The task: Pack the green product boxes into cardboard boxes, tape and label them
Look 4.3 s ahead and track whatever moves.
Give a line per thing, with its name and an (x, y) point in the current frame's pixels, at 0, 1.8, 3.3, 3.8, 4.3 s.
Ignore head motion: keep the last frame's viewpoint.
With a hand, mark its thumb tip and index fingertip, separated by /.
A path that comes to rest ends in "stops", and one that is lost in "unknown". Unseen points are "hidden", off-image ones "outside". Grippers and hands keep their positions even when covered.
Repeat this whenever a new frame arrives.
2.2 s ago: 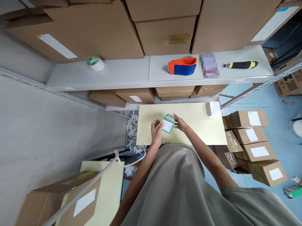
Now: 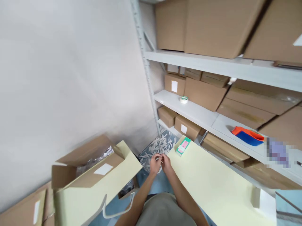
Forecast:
small cardboard box with white labels: (25, 212) outside (192, 184) (233, 170) (228, 173)
left hand: (160, 156)/(160, 156) outside (160, 179)/(165, 171) (197, 159)/(194, 153) (191, 160)/(191, 158)
right hand: (161, 153)/(162, 156) (68, 216)/(73, 212) (221, 205)/(220, 197) (238, 198)/(241, 197) (234, 202)/(236, 195)

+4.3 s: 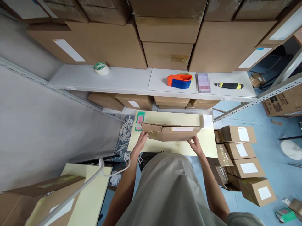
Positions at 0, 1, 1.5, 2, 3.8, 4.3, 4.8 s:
left hand: (149, 134)/(148, 131) (155, 134)/(153, 130) (154, 130)/(149, 123) (155, 141)/(152, 127) (154, 125)/(152, 124) (157, 126)/(155, 125) (157, 128)/(155, 123)
right hand: (188, 140)/(189, 134) (181, 130)/(180, 126) (179, 131)/(183, 125) (180, 136)/(185, 122) (179, 122)/(179, 123) (179, 124)/(179, 126) (178, 127)/(178, 125)

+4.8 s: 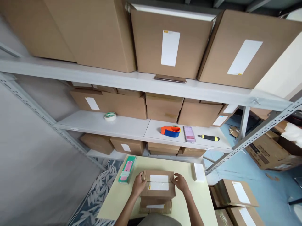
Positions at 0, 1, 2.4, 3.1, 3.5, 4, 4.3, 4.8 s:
small cardboard box with white labels: (158, 188) (158, 196) (149, 181) (149, 181) (149, 181) (155, 185) (158, 185) (160, 188)
orange and blue tape dispenser: (170, 131) (167, 147) hidden (164, 174) (163, 179) stops
left hand: (147, 180)/(147, 172) (157, 169)/(158, 165) (153, 184)/(153, 187) (143, 174)/(142, 178) (143, 177)/(142, 182) (145, 179)/(142, 179) (152, 172)/(155, 168) (154, 175)/(156, 168)
right hand: (170, 179)/(171, 176) (166, 153)/(167, 149) unknown

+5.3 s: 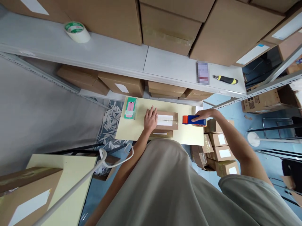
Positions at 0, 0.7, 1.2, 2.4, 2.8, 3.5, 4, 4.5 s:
small cardboard box with white labels: (164, 123) (165, 123) (164, 124) (164, 127) (164, 127) (163, 123) (164, 125) (163, 114)
orange and blue tape dispenser: (194, 120) (188, 123) (186, 121) (174, 76) (174, 67) stops
left hand: (157, 114)/(157, 108) (157, 115)/(156, 109) (157, 116)/(156, 109) (175, 99)/(178, 83) (174, 102)/(176, 88) (155, 119)/(150, 122) (149, 120)/(147, 118) (146, 126)/(146, 124)
right hand: (190, 122)/(197, 122) (182, 126)/(190, 125) (185, 122)/(187, 123) (176, 85)/(179, 78) (177, 70)/(178, 61) (170, 118)/(177, 115) (178, 121)/(176, 123) (176, 126)/(176, 127)

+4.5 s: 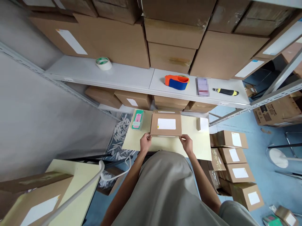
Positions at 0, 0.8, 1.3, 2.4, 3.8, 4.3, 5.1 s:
small cardboard box with white labels: (166, 124) (164, 127) (164, 133) (165, 129) outside outside outside
left hand: (151, 136)/(151, 134) (147, 127)/(147, 124) (155, 142)/(152, 131) (151, 134)/(151, 126) outside outside outside
right hand: (180, 136)/(180, 137) (183, 130)/(180, 130) (175, 132)/(179, 131) (181, 133)/(188, 126) (64, 214)/(72, 198) outside/(50, 222) (53, 217)/(63, 200)

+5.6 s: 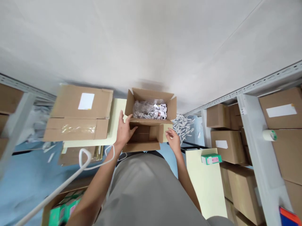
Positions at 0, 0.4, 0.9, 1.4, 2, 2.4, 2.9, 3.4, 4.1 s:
crumpled white paper wad: hidden hidden hidden (158, 113) (158, 132) (148, 128) stops
left hand: (138, 126)/(132, 115) (134, 125)/(134, 117) (129, 127)/(128, 120) (128, 130)/(135, 121) (134, 120)/(135, 119) (133, 121)/(134, 119) (132, 121)/(135, 120) (131, 122)/(135, 121) (131, 126)/(131, 117)
right hand: (166, 133)/(167, 129) (155, 112)/(155, 110) (152, 120)/(153, 115) (154, 117)/(155, 116) (157, 136)/(155, 132) (160, 125)/(158, 121) (145, 115)/(145, 111) (152, 116)/(149, 110) (160, 134)/(161, 128)

